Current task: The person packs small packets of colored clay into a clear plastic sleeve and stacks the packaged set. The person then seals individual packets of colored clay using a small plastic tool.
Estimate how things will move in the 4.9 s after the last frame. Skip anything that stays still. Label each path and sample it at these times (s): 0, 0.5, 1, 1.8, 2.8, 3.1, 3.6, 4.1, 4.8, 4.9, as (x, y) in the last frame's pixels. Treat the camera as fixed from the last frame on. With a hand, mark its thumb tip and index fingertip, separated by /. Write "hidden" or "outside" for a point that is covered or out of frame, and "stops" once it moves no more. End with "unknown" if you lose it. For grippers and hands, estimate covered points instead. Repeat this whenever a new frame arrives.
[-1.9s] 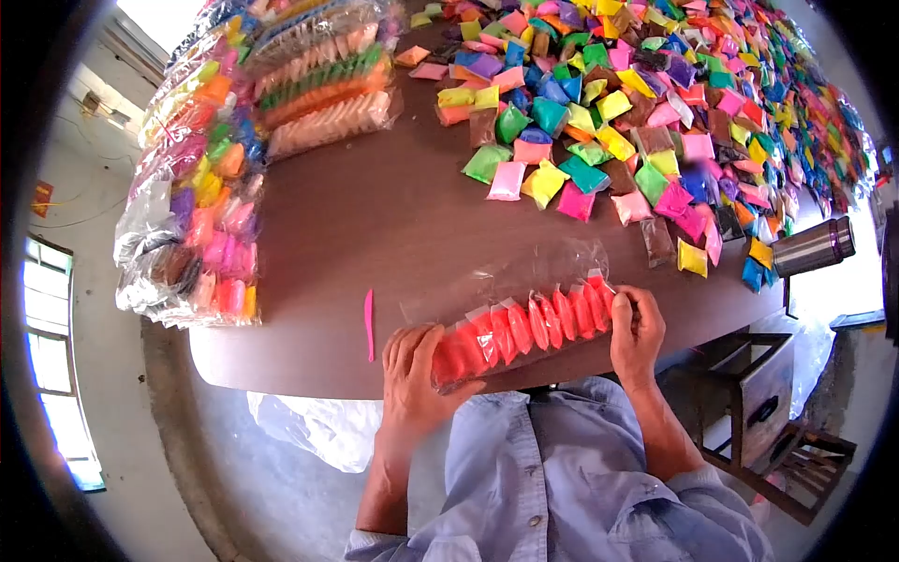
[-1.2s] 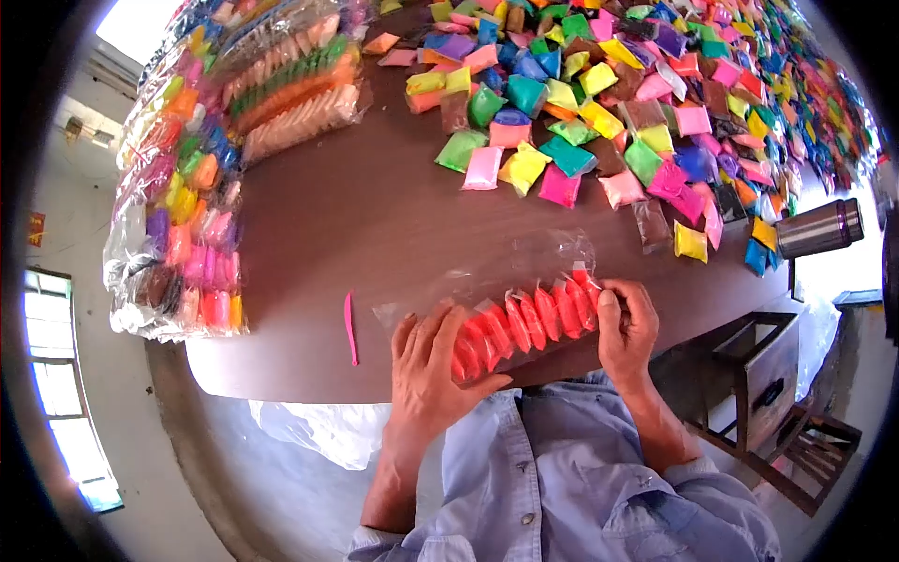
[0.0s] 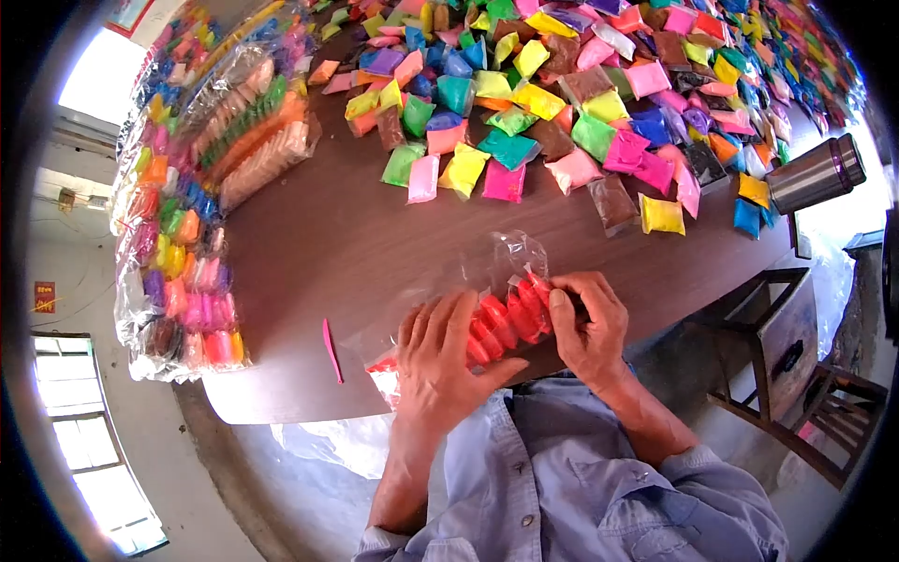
clear sleeve of red clay packets: (480, 333) (503, 328) (428, 359) (466, 343) (454, 355) (452, 360) (451, 360) (437, 360) (431, 361) (431, 363)
left hand: (517, 359)/(475, 299) (526, 350)/(503, 281) (544, 339)/(530, 266) (452, 366)/(424, 334) (446, 354)/(438, 341) (445, 352)/(440, 341) (433, 346)/(431, 336) (406, 351)/(401, 351) (382, 360)/(372, 352) (366, 345)/(352, 330)
right hand: (557, 293)/(557, 285) (556, 292)/(556, 284) (555, 294)/(555, 285) (546, 311)/(548, 292) (473, 338)/(470, 329) (461, 342)/(451, 329) (459, 334)/(462, 329) stops

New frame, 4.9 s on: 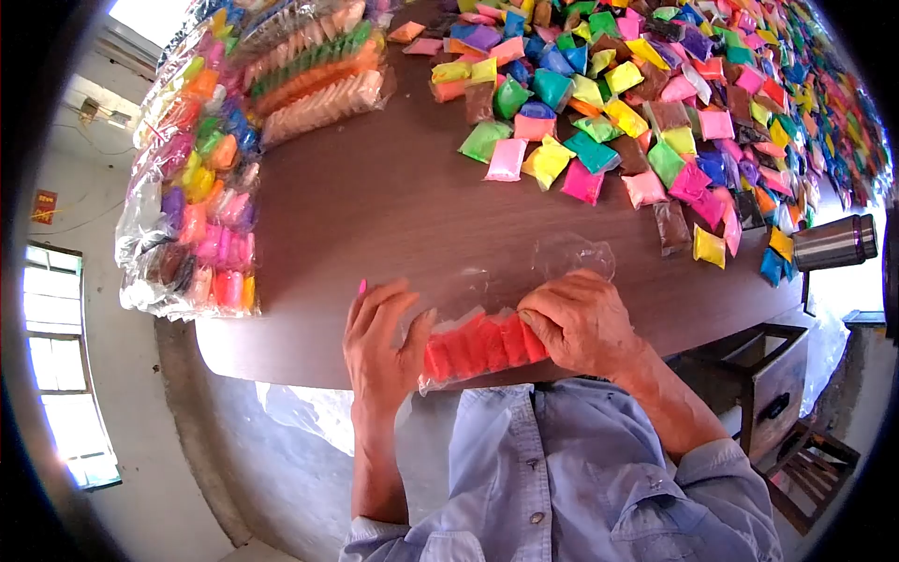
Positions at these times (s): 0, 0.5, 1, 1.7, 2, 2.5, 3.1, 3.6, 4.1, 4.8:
clear sleeve of red clay packets: (492, 343) (500, 341) (496, 343) (501, 346) (510, 344) (514, 337) (523, 331) stops
left hand: (421, 314)/(411, 295) (434, 312)/(436, 303) (427, 339)/(435, 327) (482, 373)/(463, 338) (499, 376)/(484, 337) (496, 369)/(487, 340) (497, 367)/(489, 340) (496, 368)/(489, 339) (495, 365)/(487, 339) (480, 368)/(475, 346)
right hand: (528, 317)/(532, 312) (524, 309)/(525, 253) (537, 313)/(535, 308) (540, 335)/(535, 320) (543, 338)/(535, 322) (555, 340)/(545, 323) (592, 310)/(593, 298) (587, 300)/(596, 293) (594, 310)/(599, 305) (586, 343)/(586, 310)

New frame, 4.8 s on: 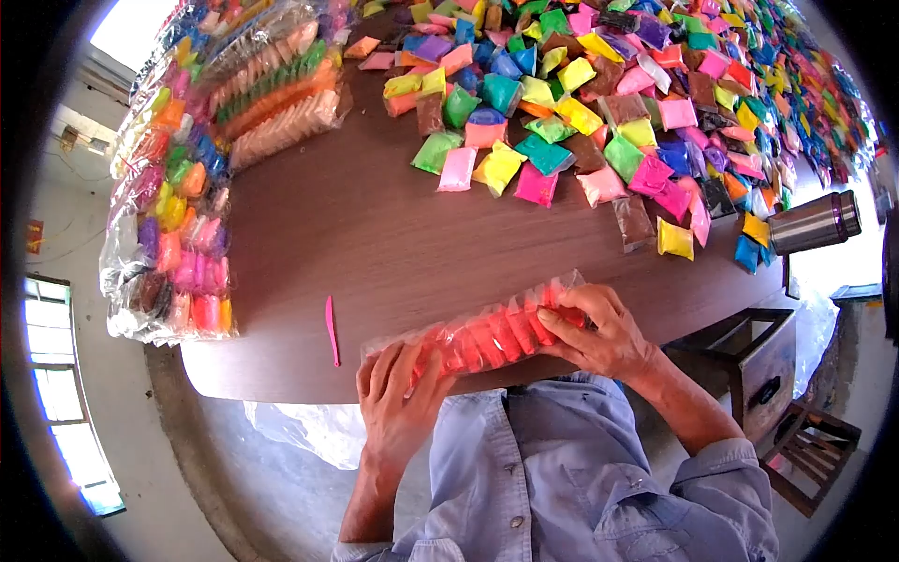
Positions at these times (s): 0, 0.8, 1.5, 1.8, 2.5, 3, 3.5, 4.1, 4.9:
clear sleeve of red clay packets: (483, 339) (478, 339) (476, 341) (469, 341) (459, 311) (355, 226) (278, 124) (278, 116) (277, 114)
left hand: (444, 377)/(435, 356) (454, 374)/(436, 346) (426, 387)/(402, 361) (413, 387)/(397, 361) (396, 363)/(364, 319) (283, 256)/(272, 234) (213, 131)/(217, 140) (229, 123)/(210, 128) (270, 115)/(254, 105)
right hand: (547, 347)/(542, 315) (550, 340)/(543, 315) (552, 341)/(547, 316) (559, 334)/(549, 311) (538, 287)/(531, 256) (403, 166)/(412, 171) (300, 64)/(319, 87) (298, 71)/(318, 86) (300, 78)/(335, 76)

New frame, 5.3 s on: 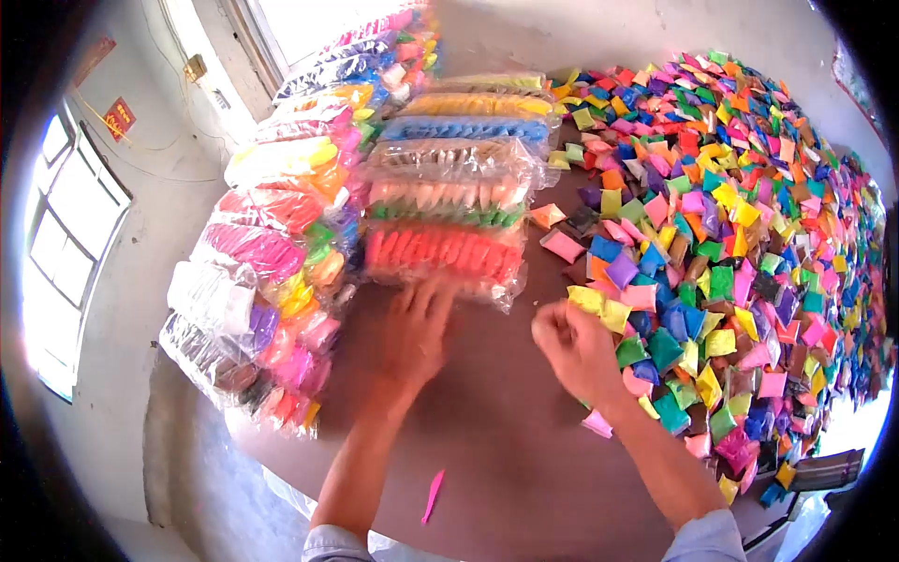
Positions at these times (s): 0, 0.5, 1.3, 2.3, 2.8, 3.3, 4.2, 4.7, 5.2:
left hand: (452, 310)/(443, 278) (394, 303)/(385, 297) (384, 427)/(376, 415) (373, 415)/(367, 403) (370, 413)/(363, 400) (371, 412)/(364, 399) (375, 415)/(368, 403) stops
right hand: (536, 328)/(540, 325) (631, 503)/(633, 499) (641, 514)/(644, 509) (645, 514)/(650, 510) (645, 514)/(649, 509) (661, 516)/(670, 510) (720, 510)/(738, 497) (716, 508)/(732, 492) (716, 507)/(731, 493)

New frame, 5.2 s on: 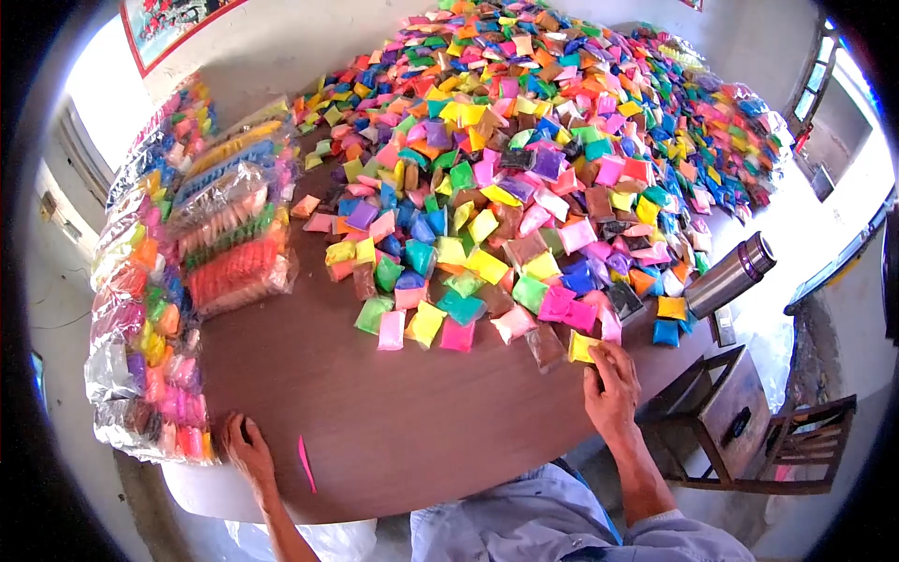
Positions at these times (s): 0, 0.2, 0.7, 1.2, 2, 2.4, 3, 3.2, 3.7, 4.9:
yellow clay packet: (583, 348) (584, 349) (573, 360) (475, 403) (456, 417) (450, 429) (454, 416) (458, 411) (487, 387) (501, 370)
right hand: (590, 371)/(593, 350) (590, 370)/(593, 349) (585, 374)/(588, 359) (497, 402)/(483, 396) (470, 423)/(468, 413) (460, 432)/(465, 425) (468, 422)/(470, 415) (473, 412)/(473, 408) (496, 382)/(492, 375) (516, 366)/(509, 386)

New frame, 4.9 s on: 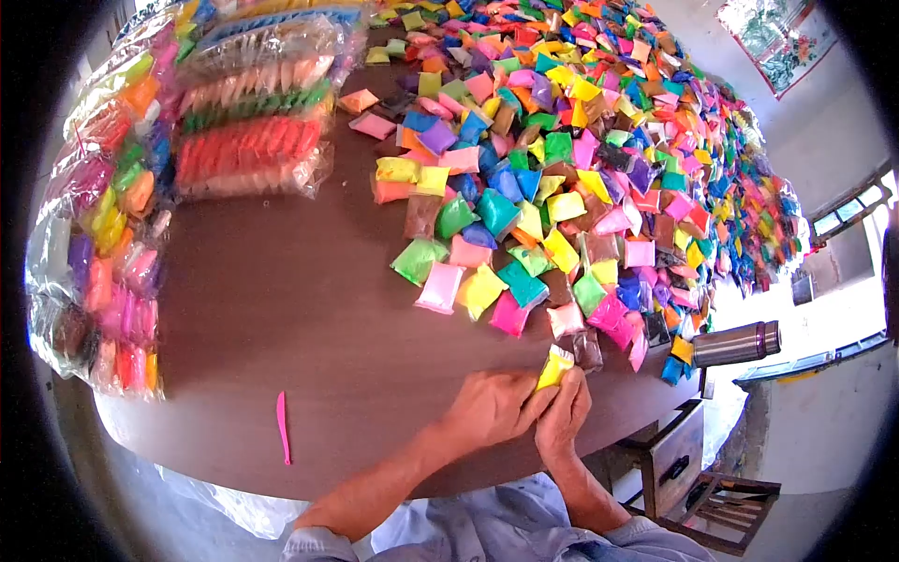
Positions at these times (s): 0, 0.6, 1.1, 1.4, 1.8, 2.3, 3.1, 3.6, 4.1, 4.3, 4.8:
yellow clay packet: (555, 368) (548, 370) (544, 375) (539, 378) (539, 380) (535, 384) (530, 383) (525, 381) (491, 428) (488, 448) (514, 454)
left hand: (550, 396)/(534, 388) (547, 388)/(527, 380) (553, 389)/(527, 384) (540, 375)/(529, 375) (545, 382)/(526, 380) (539, 377)/(533, 373) (533, 381)/(529, 372) (526, 385)/(517, 371) (497, 440)/(474, 437) (459, 469)/(448, 457) (273, 434)/(265, 430)
right hand: (575, 370)/(553, 386) (563, 376)/(544, 380) (556, 379)/(541, 382) (556, 377)/(539, 377) (556, 376)/(542, 377) (558, 375)/(541, 375) (544, 375)/(539, 376) (541, 376)/(534, 371) (509, 422)/(500, 417) (503, 437)/(491, 434) (526, 439)/(508, 438)

